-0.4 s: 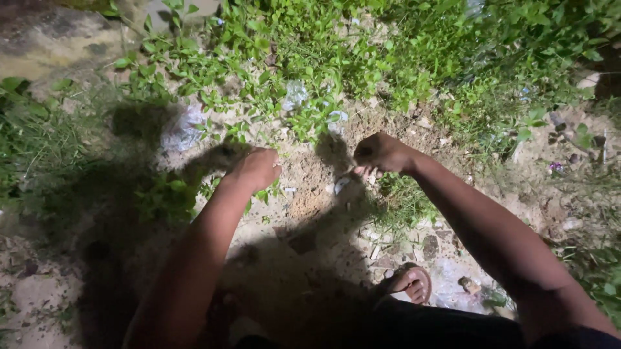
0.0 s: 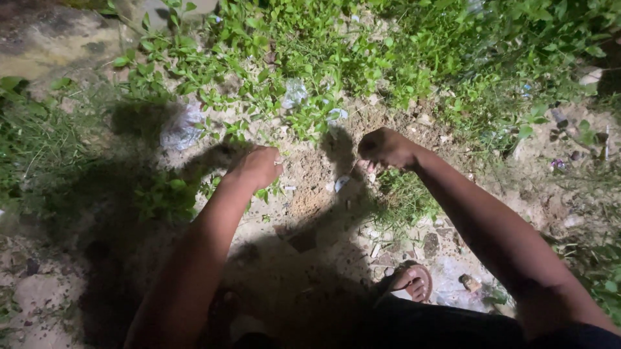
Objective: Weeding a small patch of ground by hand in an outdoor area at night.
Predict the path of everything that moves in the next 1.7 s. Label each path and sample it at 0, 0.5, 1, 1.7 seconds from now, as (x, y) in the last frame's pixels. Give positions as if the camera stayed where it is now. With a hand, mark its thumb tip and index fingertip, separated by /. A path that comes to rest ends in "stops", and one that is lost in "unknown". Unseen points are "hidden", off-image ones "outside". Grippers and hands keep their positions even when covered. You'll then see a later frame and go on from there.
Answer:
right hand: (364, 156)/(362, 156) (379, 163)/(379, 165) (412, 174)/(418, 173) (378, 198)/(379, 197)

